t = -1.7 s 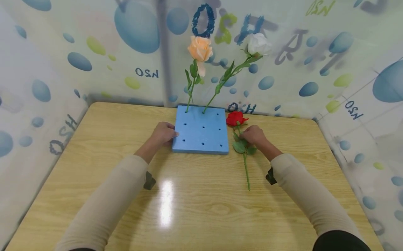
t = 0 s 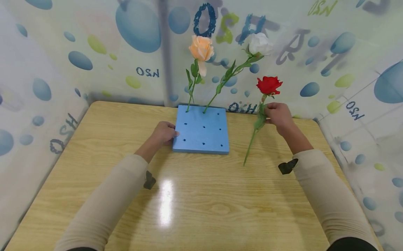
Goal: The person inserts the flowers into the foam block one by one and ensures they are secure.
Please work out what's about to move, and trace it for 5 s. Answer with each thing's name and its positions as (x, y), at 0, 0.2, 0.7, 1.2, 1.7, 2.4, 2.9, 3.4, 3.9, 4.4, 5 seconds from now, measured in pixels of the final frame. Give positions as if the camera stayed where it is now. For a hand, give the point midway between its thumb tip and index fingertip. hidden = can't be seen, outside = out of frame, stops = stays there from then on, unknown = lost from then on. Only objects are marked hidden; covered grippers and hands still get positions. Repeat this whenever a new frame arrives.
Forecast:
red artificial rose: (262, 114) (264, 110) (268, 99) (268, 92) (264, 86) (256, 82) (252, 82) (248, 83) (248, 84) (248, 84) hidden
right hand: (260, 107) (263, 103) (265, 95) (266, 86) (262, 81) (255, 75) (251, 74) (246, 77) stops

